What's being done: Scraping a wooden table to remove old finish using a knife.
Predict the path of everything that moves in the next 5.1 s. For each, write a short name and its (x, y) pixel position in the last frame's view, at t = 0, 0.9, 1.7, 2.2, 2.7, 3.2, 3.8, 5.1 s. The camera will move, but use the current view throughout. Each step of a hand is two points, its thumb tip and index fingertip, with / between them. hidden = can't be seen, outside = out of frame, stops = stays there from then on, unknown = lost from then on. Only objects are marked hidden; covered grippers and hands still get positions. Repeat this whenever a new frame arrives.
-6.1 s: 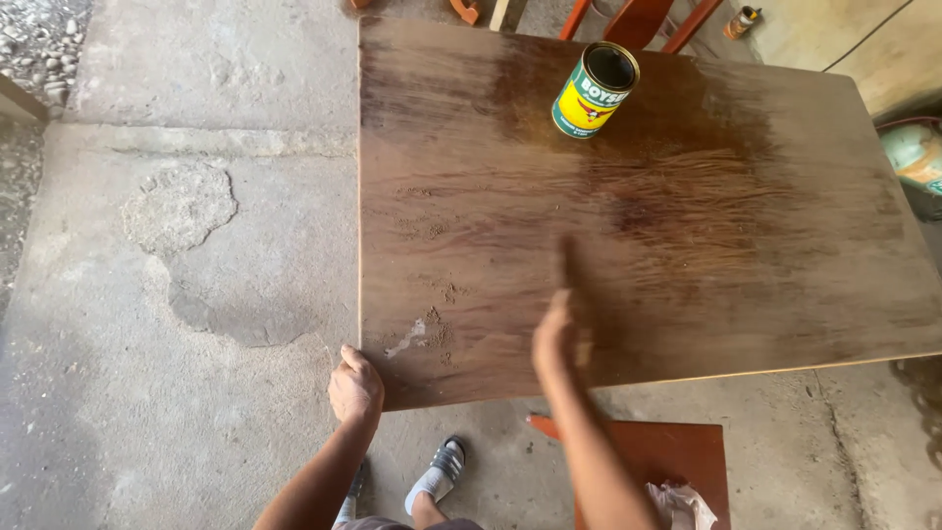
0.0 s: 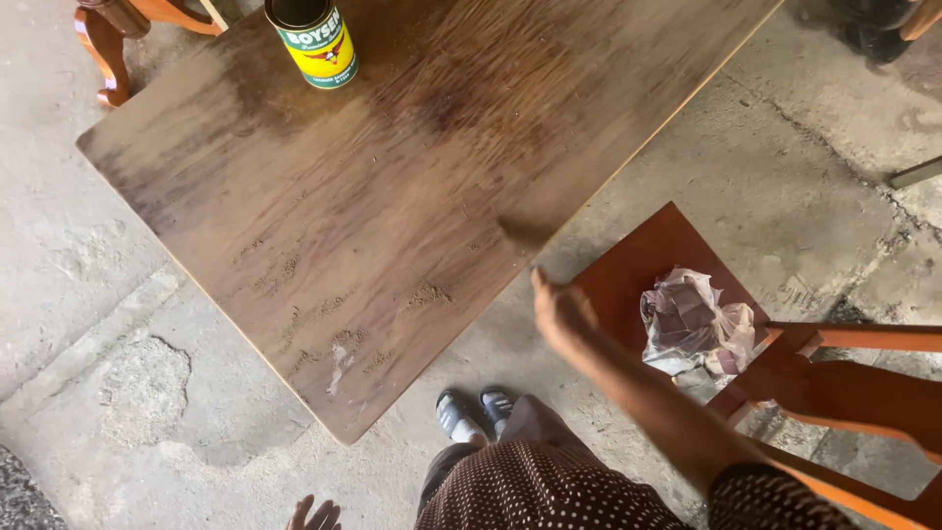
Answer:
large knife with wooden handle: (533, 264) (530, 245) (496, 259) (495, 284) (586, 189) (570, 232) (436, 353) (594, 256)
right hand: (545, 291)/(542, 276) (530, 269)/(531, 267) (509, 286)/(510, 284) (516, 307)/(507, 290) (602, 205)/(601, 201) (584, 249)/(578, 224) (462, 379)/(447, 351) (596, 271)/(608, 281)

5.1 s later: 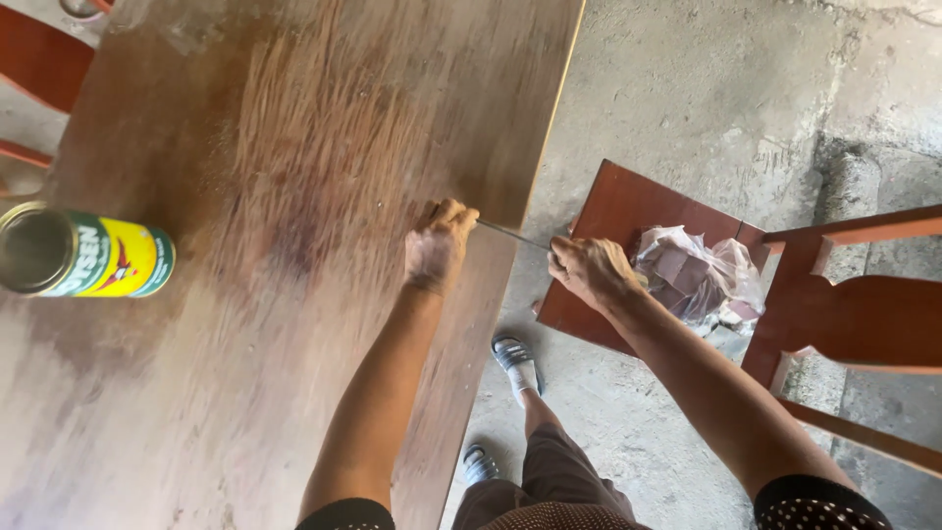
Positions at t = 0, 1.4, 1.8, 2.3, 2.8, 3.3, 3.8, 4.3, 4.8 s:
large knife with wooden handle: (537, 244) (556, 154) (548, 192) (507, 331) (459, 456) (545, 210) (540, 187) (499, 311) (452, 471)
left hand: (471, 221)/(473, 218) (503, 142)/(505, 138) (493, 174)/(499, 168) (450, 316)/(459, 308) (396, 450)/(402, 442) (487, 195)/(488, 193) (491, 168)/(493, 165) (447, 293)/(451, 289) (384, 459)/(391, 452)
right hand: (548, 257)/(566, 260) (562, 160)/(590, 177) (552, 199)/(578, 219) (514, 343)/(540, 348) (479, 453)/(500, 459) (554, 220)/(574, 236) (547, 199)/(566, 218) (506, 324)/(523, 327) (460, 472)/(487, 477)

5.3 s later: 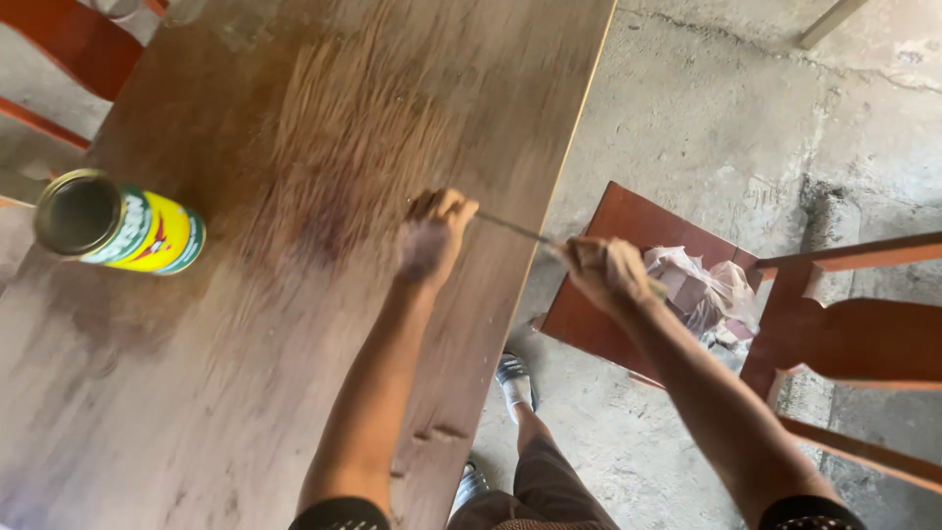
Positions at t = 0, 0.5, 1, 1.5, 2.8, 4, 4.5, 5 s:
large knife with wooden handle: (539, 238) (555, 196) (530, 272) (479, 404) (542, 229) (468, 369) (494, 197) (439, 373)
left hand: (470, 215)/(471, 212) (500, 170)/(502, 166) (468, 251)/(473, 247) (406, 386)/(410, 382) (487, 206)/(488, 202) (391, 353)/(393, 347) (433, 172)/(437, 178) (367, 358)/(371, 350)
right hand: (550, 250)/(567, 264) (564, 207)/(583, 232) (541, 284)/(561, 297) (493, 411)/(509, 415) (554, 242)/(568, 259) (481, 376)/(491, 377) (506, 204)/(533, 235) (457, 379)/(491, 379)

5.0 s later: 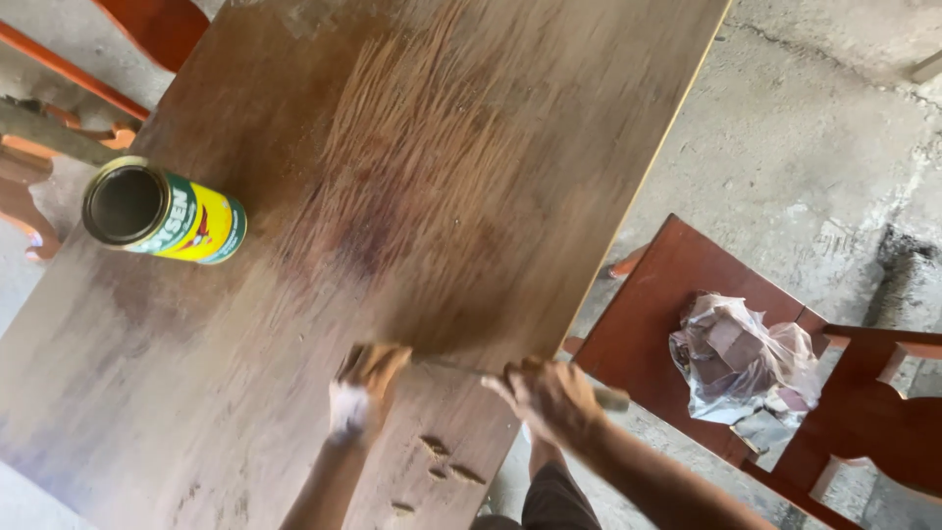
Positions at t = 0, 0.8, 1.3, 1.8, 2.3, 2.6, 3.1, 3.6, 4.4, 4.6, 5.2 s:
large knife with wooden handle: (477, 372) (476, 433) (582, 300) (624, 272) (547, 420) (478, 498) (588, 318) (609, 312) (508, 510) outside (522, 458)
left hand: (407, 346)/(412, 339) (391, 405)/(406, 399) (509, 278)/(516, 269) (573, 231)/(575, 231) (485, 378)/(491, 374) (404, 461)/(410, 458) (517, 283)/(508, 281) (544, 274)/(542, 273) (432, 470)/(439, 468) outside (443, 424)/(446, 425)
right hand: (494, 382)/(528, 385) (487, 443)/(520, 446) (602, 326)/(614, 328) (641, 288)/(655, 315) (559, 445)/(565, 443) (492, 509)/(521, 515) (600, 337)/(626, 355) (619, 331)/(642, 351) (517, 528)/outside outside (537, 480)/(559, 483)

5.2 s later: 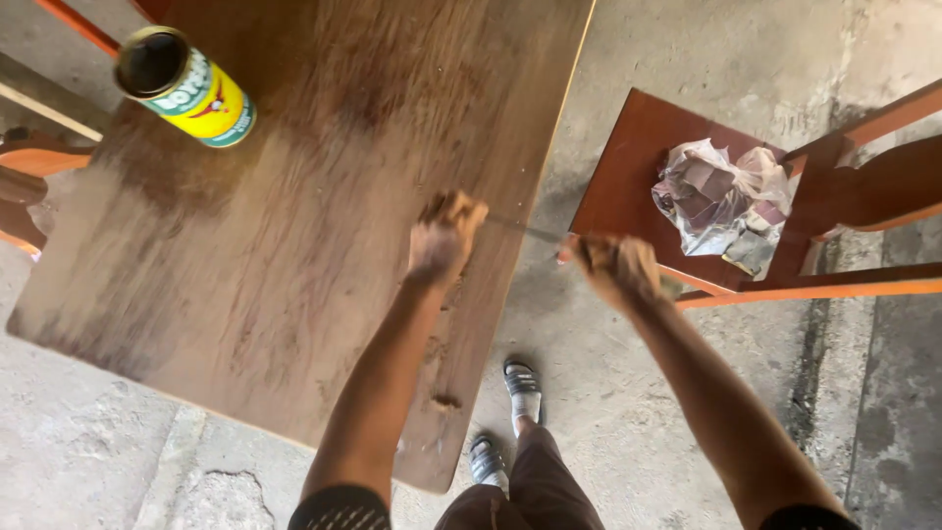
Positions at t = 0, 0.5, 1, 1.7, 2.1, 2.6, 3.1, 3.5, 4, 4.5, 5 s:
large knife with wooden handle: (548, 236) (562, 196) (519, 337) (451, 474) (513, 303) (533, 255) (495, 377) (456, 491) (428, 520) (501, 299) (487, 343)
left hand: (479, 219)/(481, 219) (504, 172)/(504, 170) (453, 311)/(456, 308) (376, 435)/(378, 435) (444, 279)/(443, 275) (476, 226)/(475, 227) (425, 349)/(428, 346) (386, 460)/(390, 457) (355, 492)/(353, 488) (438, 272)/(438, 269) (423, 313)/(425, 310)
right hand: (563, 250)/(582, 264) (570, 206)/(591, 225) (528, 351)/(554, 365) (462, 496)/(493, 505) (524, 318)/(553, 334) (543, 267)/(568, 286) (504, 388)/(534, 403) (468, 507)/(500, 511) outside (507, 315)/(539, 330) (495, 356)/(526, 368)

